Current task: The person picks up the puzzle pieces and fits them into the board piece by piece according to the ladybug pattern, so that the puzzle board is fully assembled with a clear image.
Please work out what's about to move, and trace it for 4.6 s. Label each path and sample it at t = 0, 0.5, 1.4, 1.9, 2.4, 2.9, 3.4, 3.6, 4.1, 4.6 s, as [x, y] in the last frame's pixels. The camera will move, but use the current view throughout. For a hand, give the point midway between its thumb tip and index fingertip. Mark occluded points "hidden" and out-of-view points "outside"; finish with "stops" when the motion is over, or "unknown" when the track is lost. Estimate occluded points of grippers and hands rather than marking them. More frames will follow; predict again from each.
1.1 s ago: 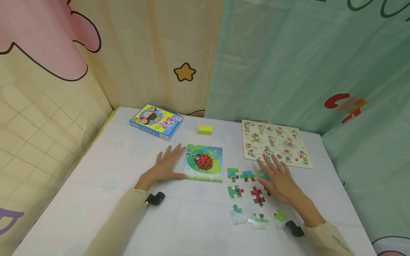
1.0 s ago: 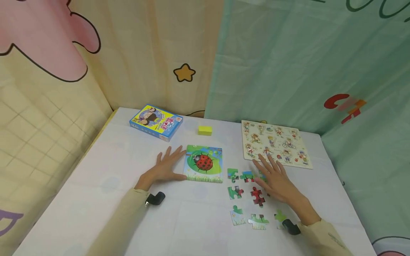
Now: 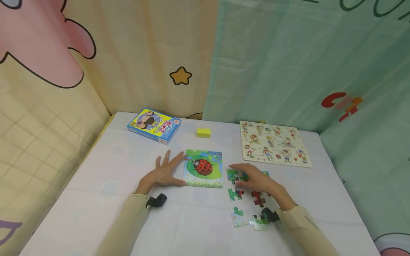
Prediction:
green corner puzzle piece: [233, 176] [232, 175] [223, 171] [209, 164] [195, 162] [192, 156] stops
right hand: [232, 177] [231, 177] [221, 173] [206, 166] [193, 162] stops

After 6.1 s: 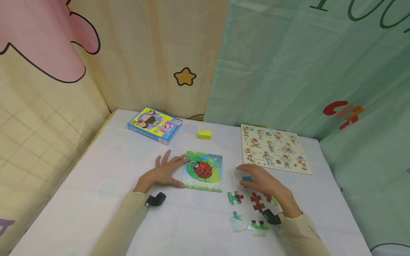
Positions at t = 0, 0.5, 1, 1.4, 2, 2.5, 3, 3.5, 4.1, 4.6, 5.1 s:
blue-green edge puzzle piece with red tab: [247, 178] [248, 181] [248, 182] [247, 182] [239, 177] [224, 171] [216, 164] [210, 161] [206, 161] [205, 160] [203, 158]
right hand: [237, 177] [247, 182] [248, 184] [248, 185] [239, 181] [221, 173] [211, 166] [204, 164] [201, 163] [201, 164] [204, 164]

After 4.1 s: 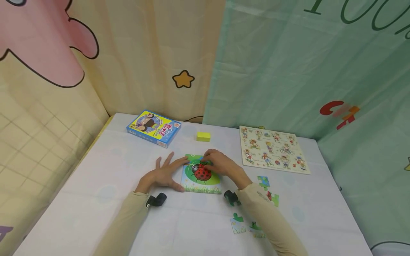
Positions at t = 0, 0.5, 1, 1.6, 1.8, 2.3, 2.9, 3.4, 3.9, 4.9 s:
blue-green corner puzzle piece: [263, 182] [263, 182] [263, 182] [263, 182] [263, 182] [263, 182] [263, 181] [264, 181] [263, 181] [241, 172]
right hand: [201, 165] [200, 167] [204, 166] [229, 167] [238, 171] [259, 178] [264, 181] [265, 181] [264, 182] [241, 173]

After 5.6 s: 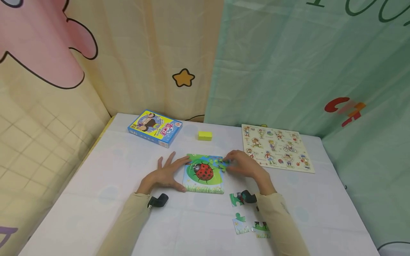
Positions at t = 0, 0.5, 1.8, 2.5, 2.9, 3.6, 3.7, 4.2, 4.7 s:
blue-green corner puzzle piece: [224, 165] [217, 163] stops
green puzzle piece with ladybug head: [234, 199] [234, 199] [234, 199] [234, 199] [237, 200] [233, 197] [230, 195] [214, 183] [199, 175]
right hand: [224, 166] [215, 165] [217, 168] [234, 200] [234, 202] [232, 200] [230, 198] [213, 187] [198, 179]

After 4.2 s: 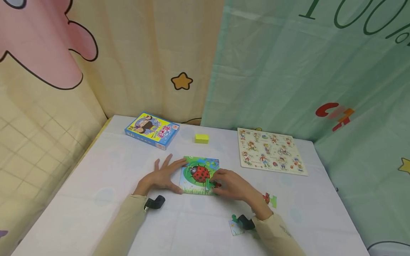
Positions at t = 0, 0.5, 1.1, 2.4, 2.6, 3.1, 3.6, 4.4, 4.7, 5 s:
green puzzle piece with ladybug head: [211, 184] [196, 176] [190, 173] stops
right hand: [210, 189] [195, 180] [188, 177] [191, 179] [193, 179] [190, 179] [206, 186] [244, 201] [248, 205] [251, 208]

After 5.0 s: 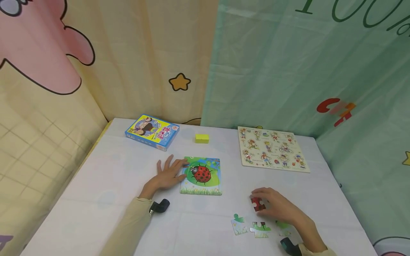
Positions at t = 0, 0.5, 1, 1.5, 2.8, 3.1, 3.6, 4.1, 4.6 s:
red black-spotted puzzle piece: [258, 203] [259, 205] [257, 204] [241, 198] [211, 178] [204, 176] stops
right hand: [253, 207] [255, 209] [254, 208] [238, 201] [207, 182] [201, 180] [198, 178] [198, 180] [199, 177]

